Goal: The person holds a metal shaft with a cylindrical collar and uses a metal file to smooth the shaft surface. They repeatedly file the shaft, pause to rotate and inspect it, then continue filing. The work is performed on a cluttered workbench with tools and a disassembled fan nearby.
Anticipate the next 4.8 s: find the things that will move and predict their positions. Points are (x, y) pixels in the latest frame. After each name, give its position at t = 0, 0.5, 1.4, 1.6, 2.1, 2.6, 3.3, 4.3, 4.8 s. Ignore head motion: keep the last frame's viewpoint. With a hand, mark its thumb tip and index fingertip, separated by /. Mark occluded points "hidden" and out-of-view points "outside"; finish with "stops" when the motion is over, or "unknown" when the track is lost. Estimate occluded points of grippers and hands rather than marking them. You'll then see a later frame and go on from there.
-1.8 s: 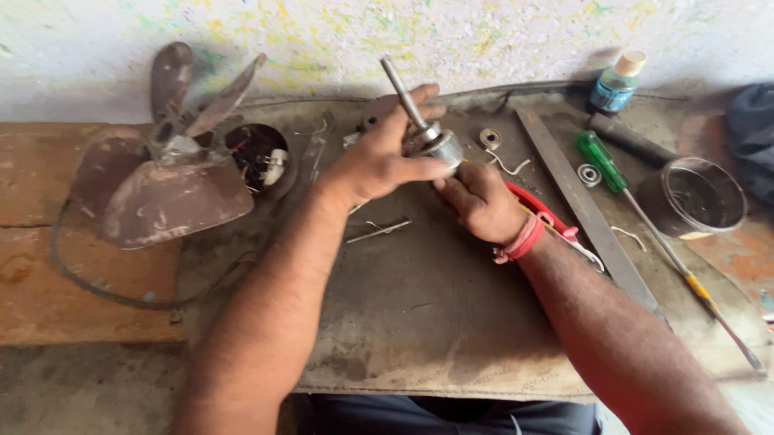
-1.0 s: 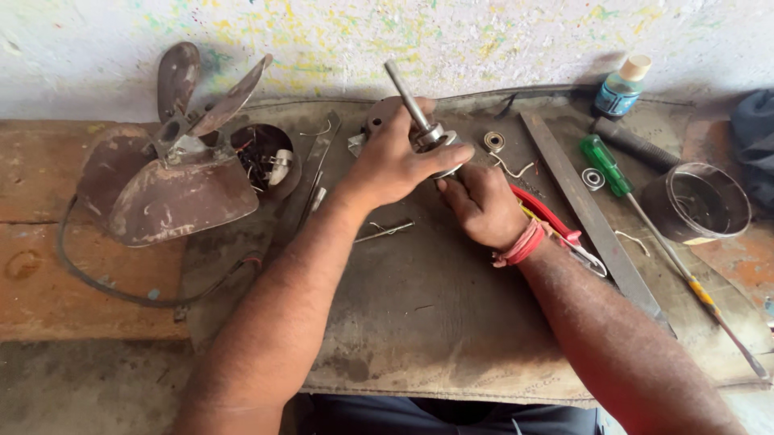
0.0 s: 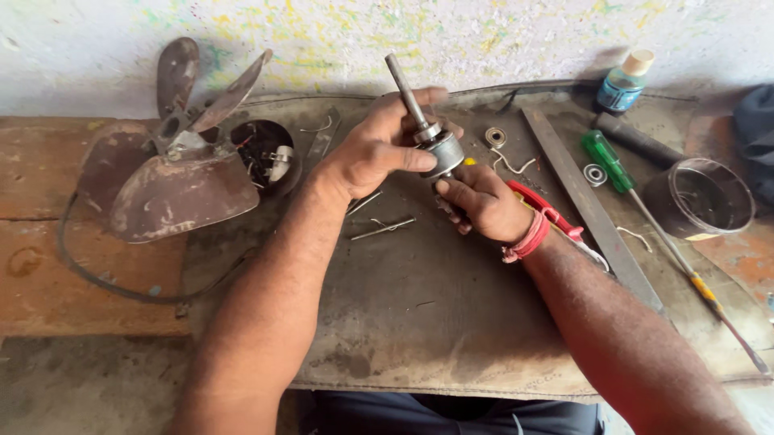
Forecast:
metal rotor shaft with cylindrical collar: (437, 146) (432, 149) (427, 148) (427, 144) (411, 122) (417, 127) (443, 155) (435, 143) (413, 121)
small piece of sandpaper: (445, 201) (443, 199) hidden hidden (463, 152) (447, 159) (448, 198) (447, 195) (460, 148)
left hand: (427, 162)/(449, 106) (449, 162)/(444, 105) (456, 148)/(418, 133) (456, 139)/(425, 126) (432, 110)/(408, 100) (441, 128)/(416, 93) (453, 175)/(450, 131) (428, 168)/(454, 97) (423, 99)/(404, 105)
right hand: (439, 185)/(446, 206) (439, 188)/(446, 205) (435, 191)/(446, 199) (437, 182)/(441, 179) (465, 159)/(469, 133) (463, 158)/(454, 144) (462, 184)/(441, 197) (444, 181)/(447, 199) (468, 154)/(458, 140)

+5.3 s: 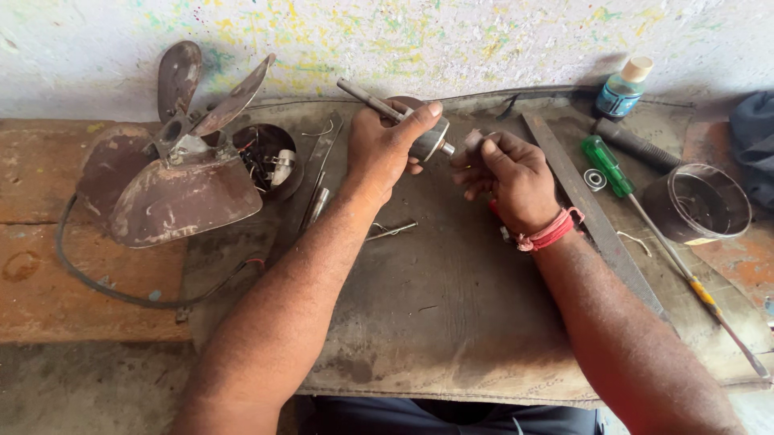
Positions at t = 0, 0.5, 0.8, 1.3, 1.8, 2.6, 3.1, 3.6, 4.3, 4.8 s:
metal rotor shaft with cylindrical collar: (421, 133) (424, 134) (424, 133) (433, 141) (435, 141) (439, 145) (441, 152) stops
small piece of sandpaper: (472, 147) (468, 164) (470, 165) (460, 175) (454, 181) (444, 183) (449, 194) (448, 200) (449, 208) (448, 212)
left hand: (435, 108)/(426, 118) (438, 107)/(430, 121) (438, 107)/(432, 122) (450, 118)/(434, 132) (458, 128)/(429, 129) (467, 138)/(428, 130) (469, 148)/(435, 134) (469, 150)/(438, 134) (443, 177)/(460, 89) (437, 179)/(456, 107)
right hand: (488, 144)/(474, 154) (477, 154)/(474, 152) (474, 163)/(478, 147) (469, 163)/(465, 158) (461, 166)/(461, 158) (456, 173)/(452, 170) (455, 180)/(446, 188) (452, 180)/(452, 182) (452, 185)/(450, 205) (441, 190)/(443, 219)

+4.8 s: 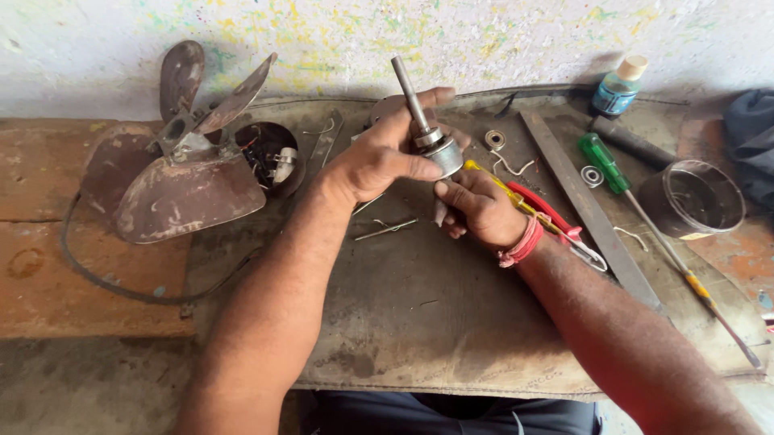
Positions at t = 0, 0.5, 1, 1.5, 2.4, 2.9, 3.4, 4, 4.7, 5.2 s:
left hand: (429, 173)/(447, 105) (443, 171)/(444, 92) (456, 163)/(434, 96) (458, 150)/(416, 126) (454, 154)/(417, 128) (456, 150)/(421, 130) (452, 145)/(412, 132) (427, 159)/(428, 100) (454, 156)/(426, 129) (459, 155)/(434, 135)
right hand: (434, 186)/(436, 215) (442, 183)/(442, 199) (439, 189)/(437, 205) (440, 183)/(453, 190) (441, 185)/(440, 191) (438, 183)/(446, 188) (440, 185)/(445, 185) (445, 179)/(440, 191) (442, 185)/(454, 190) (439, 189)/(437, 197)

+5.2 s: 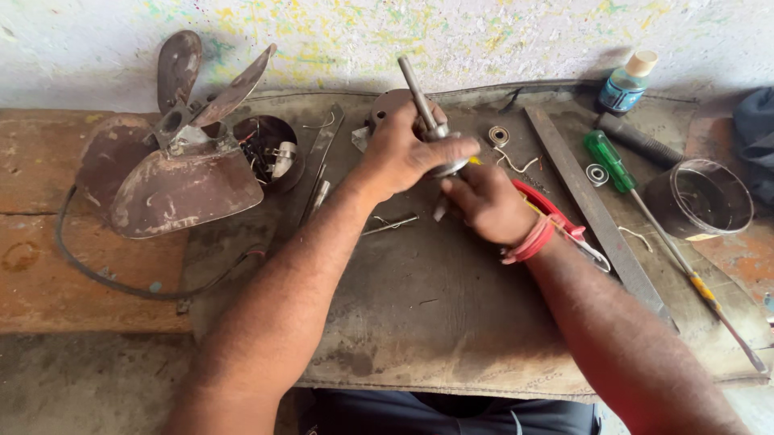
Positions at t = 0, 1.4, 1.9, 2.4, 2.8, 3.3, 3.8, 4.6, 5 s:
metal rotor shaft with cylindrical collar: (441, 146) (430, 138) (430, 177) (414, 175) (420, 180) (413, 174) (416, 164) (411, 161) (409, 167)
long flat metal file: (591, 208) (591, 208) (591, 208) (610, 223) (618, 229) (613, 242) (509, 258) (482, 246) (521, 190)
small piece of sandpaper: (441, 205) (465, 157) (612, 127) (608, 144) stops
left hand: (469, 150)/(443, 130) (427, 106)/(426, 131) (431, 152)/(409, 134) (403, 152)/(395, 121) (440, 204)/(444, 159) (443, 173)/(436, 151) (435, 164)/(427, 150) (430, 160)/(408, 91) (432, 173)/(412, 114)
right hand: (447, 185)/(444, 193) (455, 168)/(468, 159) (589, 169)/(629, 134) (609, 272)/(628, 239) (618, 256)/(630, 217) (602, 283)/(604, 232) (528, 321)/(530, 277) (491, 306)/(494, 264) (525, 236)/(529, 195)

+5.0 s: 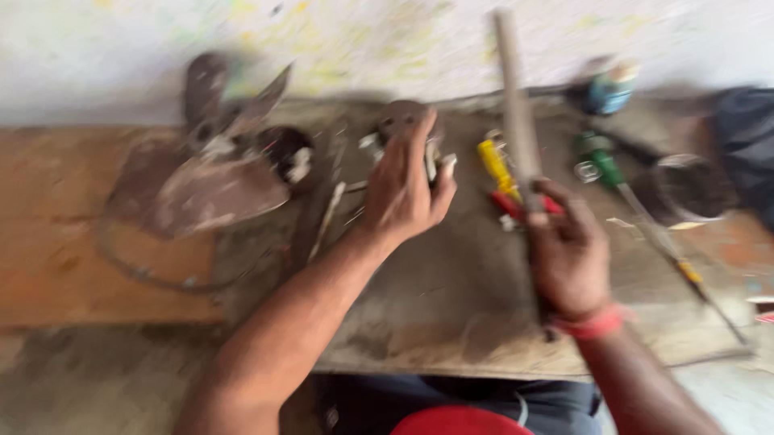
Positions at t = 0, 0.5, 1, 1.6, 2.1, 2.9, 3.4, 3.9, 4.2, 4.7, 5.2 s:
metal rotor shaft with cylindrical collar: (423, 164) (415, 186) (419, 178) (422, 171) (425, 166) (425, 166) (423, 168) (425, 174) (430, 176) (419, 167) (417, 165)
long flat metal file: (525, 175) (541, 230) (539, 218) (508, 260) (463, 164) (540, 220) (506, 263) (484, 227) (478, 181) (514, 225) (505, 266)
left hand: (443, 170)/(426, 117) (448, 181)/(432, 163) (441, 183)/(409, 152) (437, 170)/(424, 159) (441, 167)/(426, 139) (444, 167)/(428, 137) (442, 169)/(427, 152) (447, 177)/(430, 156) (451, 176)/(434, 138) (436, 166)/(417, 138) (435, 165)/(419, 142)
right hand: (530, 224)/(532, 188) (560, 285)/(534, 267) (556, 288)/(537, 258) (536, 342)/(538, 284) (470, 215)/(477, 160) (553, 282)/(566, 228) (526, 333)/(527, 282) (500, 278)/(506, 225) (481, 212)/(489, 162) (531, 273)/(533, 221) (537, 340)/(537, 293)

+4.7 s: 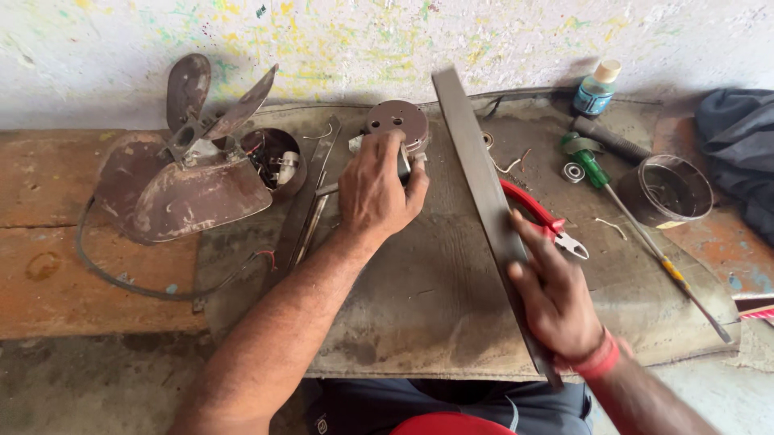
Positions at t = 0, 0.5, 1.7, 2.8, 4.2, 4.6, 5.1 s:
metal rotor shaft with cylindrical collar: (402, 164) (399, 162) (419, 178) (400, 163) (402, 177) stops
long flat metal file: (496, 220) (490, 264) (481, 204) (440, 172) (487, 205) (487, 208) (485, 214)
left hand: (418, 163)/(399, 134) (418, 162)/(401, 139) (436, 185)/(427, 147) (420, 166)/(405, 145) (422, 177)/(404, 160) (433, 184)/(413, 167) (416, 182)/(399, 152)
right hand: (514, 269)/(515, 217) (520, 335)/(520, 288) (487, 207)/(478, 176) (453, 206)/(459, 159) (499, 247)/(504, 204) (497, 245)/(503, 201) (492, 250)/(497, 205)

